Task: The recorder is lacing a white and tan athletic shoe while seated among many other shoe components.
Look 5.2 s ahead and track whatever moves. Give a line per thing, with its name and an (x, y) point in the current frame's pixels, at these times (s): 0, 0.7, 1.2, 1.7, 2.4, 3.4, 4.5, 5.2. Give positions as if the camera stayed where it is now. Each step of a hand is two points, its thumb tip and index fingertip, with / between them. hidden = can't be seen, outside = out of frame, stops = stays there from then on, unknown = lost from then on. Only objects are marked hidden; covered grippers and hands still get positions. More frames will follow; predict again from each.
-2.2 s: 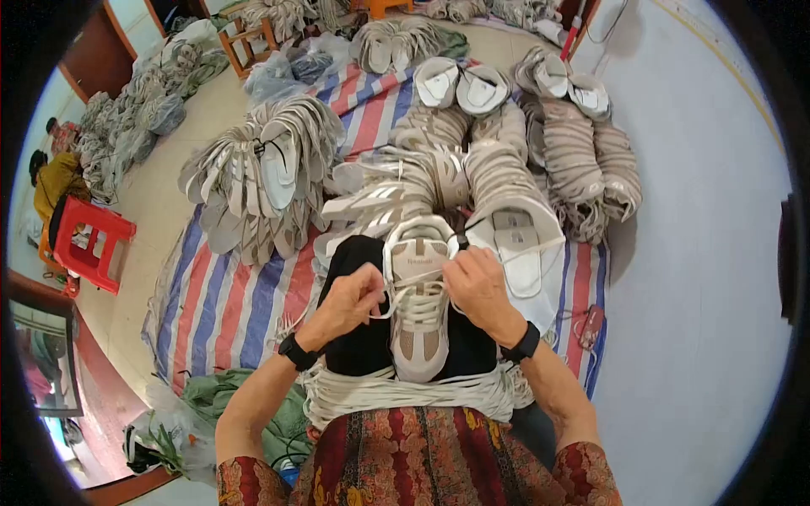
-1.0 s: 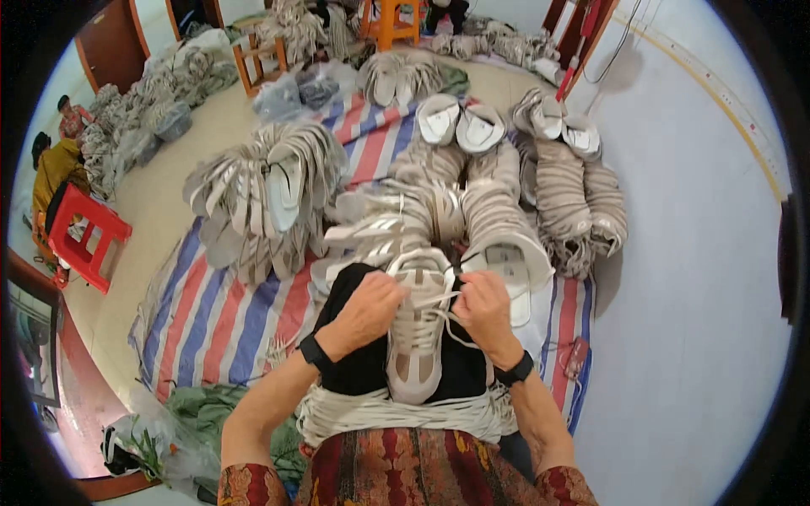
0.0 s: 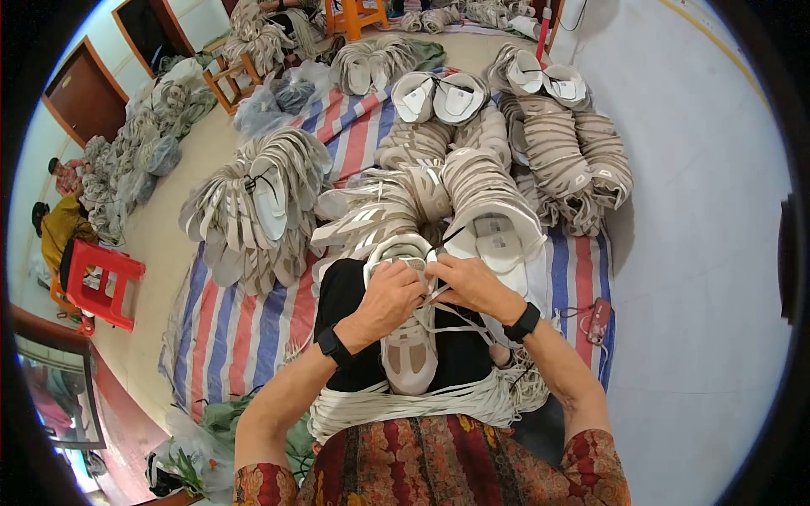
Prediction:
white shoelace: (415, 316) (396, 299) (405, 306) (402, 304) (400, 305) (398, 298) (404, 307) (404, 314)
left hand: (421, 299)/(423, 292) (241, 297)/(240, 294) (366, 292)/(365, 277) (360, 290)/(353, 272) (361, 293)/(359, 292) (253, 334)/(254, 334) (332, 256)/(338, 246) (415, 274)/(421, 275)
right hand: (436, 299)/(431, 274) (428, 289)/(428, 271) (435, 312)/(440, 300) (435, 295)/(437, 307) (424, 291)/(418, 273) (584, 248)/(589, 250) (451, 292)/(445, 288) (435, 282)/(436, 284)

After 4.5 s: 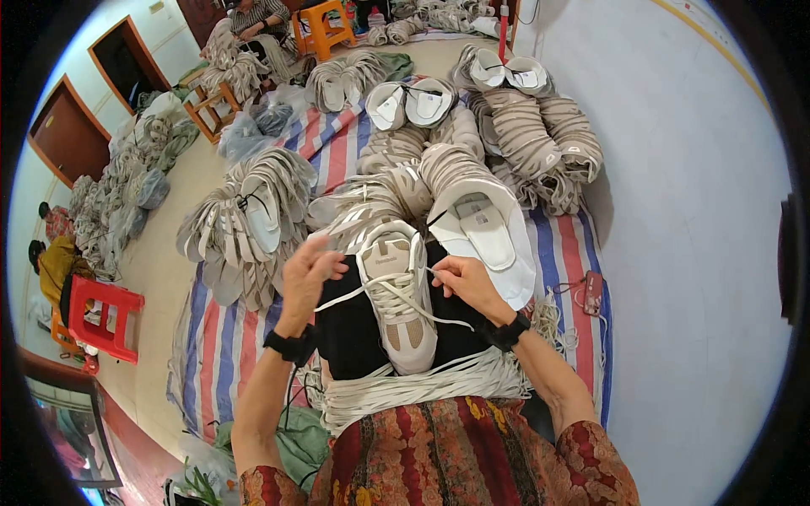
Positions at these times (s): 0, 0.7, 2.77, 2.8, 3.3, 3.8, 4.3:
left hand: (325, 251)/(329, 242) (403, 259)/(409, 261) (360, 281)/(357, 282) (360, 280)/(356, 279) (369, 294)/(365, 293) (370, 288)/(369, 287) (356, 291)/(352, 289)
right hand: (439, 273)/(433, 270) (424, 267)/(425, 269) (375, 284)/(376, 281) (375, 284)/(377, 280) (381, 289)/(379, 285) (518, 201)/(525, 200) (408, 269)/(401, 258)

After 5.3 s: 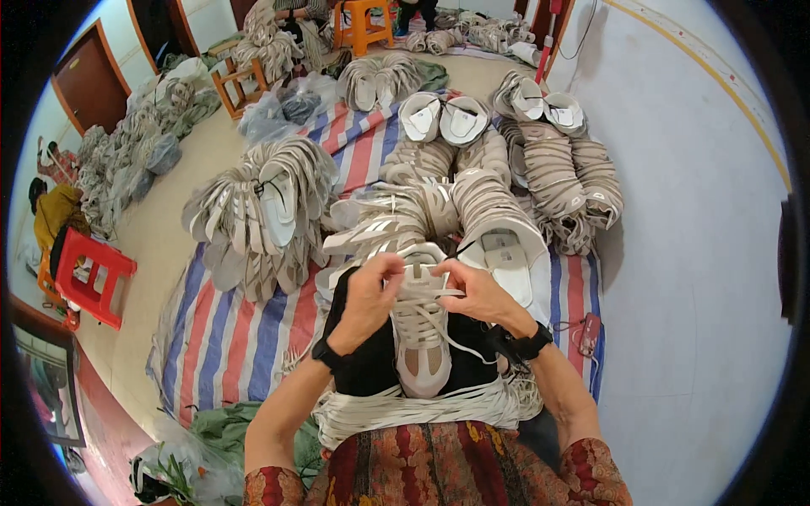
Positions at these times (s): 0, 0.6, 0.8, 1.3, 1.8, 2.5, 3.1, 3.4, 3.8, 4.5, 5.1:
left hand: (399, 275)/(398, 266) (437, 296)/(441, 289) (439, 295)/(442, 290) (406, 286)/(411, 276) (261, 300)/(262, 297) (359, 275)/(355, 258) (280, 336)/(283, 339) (262, 334)/(262, 333) (294, 283)/(295, 278) (428, 276)/(433, 280) (440, 277)/(442, 282)
right hand: (448, 292)/(444, 275) (453, 299)/(451, 279) (451, 300)/(454, 280) (451, 297)/(453, 282) (446, 296)/(444, 282) (456, 290)/(462, 286) (558, 286)/(556, 281) (593, 300)/(591, 286) (487, 326)/(486, 315) (451, 293)/(448, 294) (452, 288)/(452, 293)

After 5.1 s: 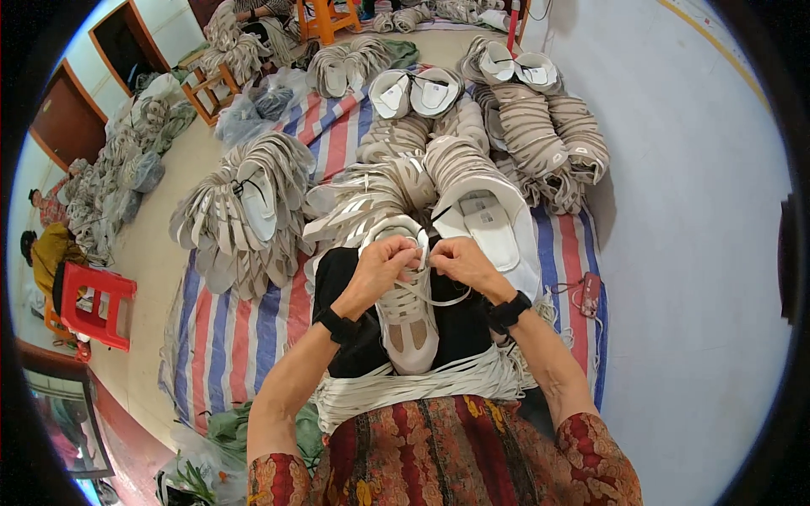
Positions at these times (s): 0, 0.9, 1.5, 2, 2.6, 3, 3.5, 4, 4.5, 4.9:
white shoelace: (404, 293) (395, 295) (398, 301) (394, 295) (403, 279) (407, 292) (404, 283) (393, 277) stops
left hand: (416, 249)/(419, 255) (366, 279)/(369, 283) (368, 280)/(368, 287) (366, 273)/(366, 275) (367, 280)/(364, 277) (407, 259)/(406, 256) (381, 250)/(380, 248) (310, 269)/(307, 264) (371, 291)/(371, 279) (370, 285)/(365, 277)
right hand: (432, 260)/(433, 264) (388, 269)/(383, 264) (391, 279)/(380, 271) (380, 271)/(378, 268) (484, 210)/(490, 208) (435, 265)/(434, 254) (433, 264)/(432, 262) (426, 278)/(418, 264) (424, 285)/(425, 277) (418, 278)/(421, 271)

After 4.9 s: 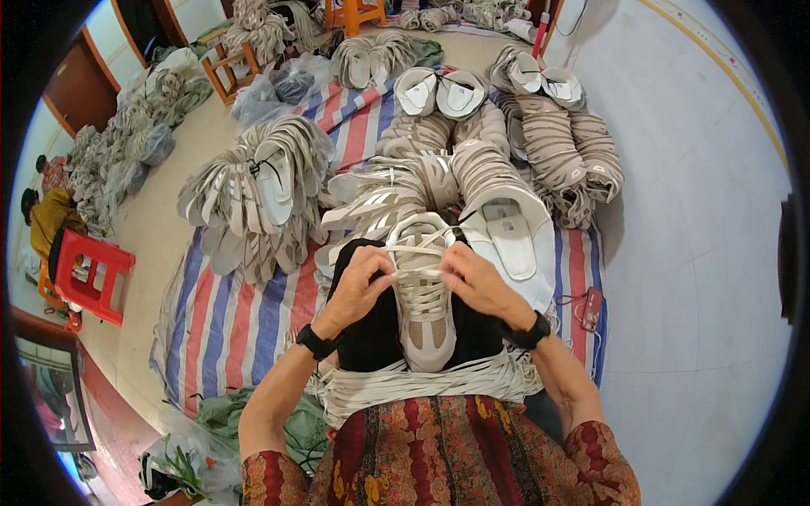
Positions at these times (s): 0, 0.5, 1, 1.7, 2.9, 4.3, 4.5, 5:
white and tan shoe upper: (424, 292) (425, 293) (425, 293) (425, 292) (454, 265) (501, 232) (490, 243) (497, 228)
white and tan shoe upper: hidden hidden hidden hidden (416, 317) (416, 285) (419, 289) (406, 285)
white shoelace: (420, 275) (421, 274) (422, 278) (421, 280) (485, 249) hidden hidden hidden
left hand: (391, 279)/(388, 271) (394, 282)/(394, 269) (403, 296)/(400, 291) (412, 314)/(412, 313) (381, 277)/(381, 257) (440, 214)/(434, 208) (413, 253)/(407, 230) (384, 238)/(396, 214)
right hand: (442, 276)/(446, 269) (441, 273)/(444, 268) (441, 277)/(446, 269) (441, 291)/(444, 279) (468, 210)/(476, 226) (534, 239)/(537, 215) (513, 258)/(519, 235) (520, 188)/(525, 179)

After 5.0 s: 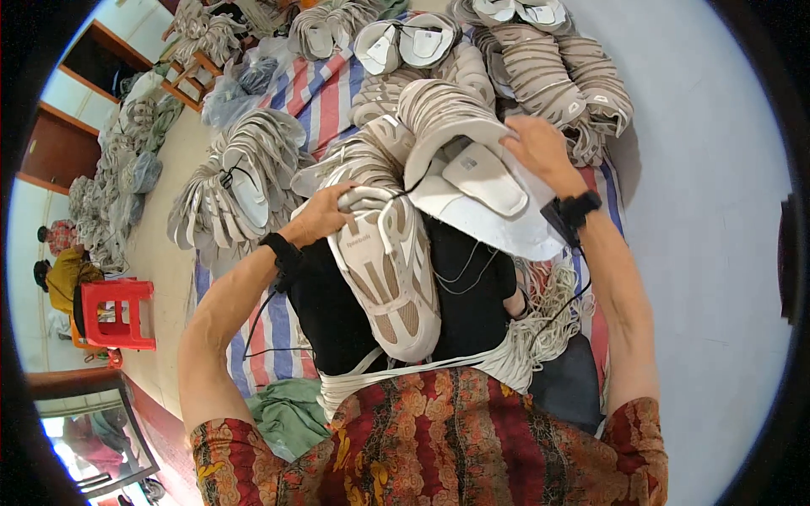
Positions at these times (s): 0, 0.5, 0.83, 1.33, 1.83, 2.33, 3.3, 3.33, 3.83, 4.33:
white and tan shoe upper: (485, 187) (480, 203) (470, 204) stops
white shoelace: hidden hidden hidden (431, 349) (461, 322) (494, 302) (442, 309) (437, 315) (441, 296) (415, 276)
left hand: (358, 223)/(366, 193) (360, 217)/(372, 183) (356, 207)/(365, 176) (351, 211)/(357, 180) (439, 329)/(444, 337) (391, 348)/(399, 351) (405, 342)/(402, 340) (410, 340)/(408, 338) (375, 259)/(354, 259) (367, 252)/(352, 252)
right hand: (504, 138)/(508, 126) (517, 172)/(524, 156) (458, 337)/(458, 323) (450, 348)/(455, 344) (486, 307)/(480, 297) (615, 210)/(618, 200) (493, 291)/(490, 269) (465, 310)/(458, 285) (421, 280)/(419, 275) (416, 272)/(416, 267)

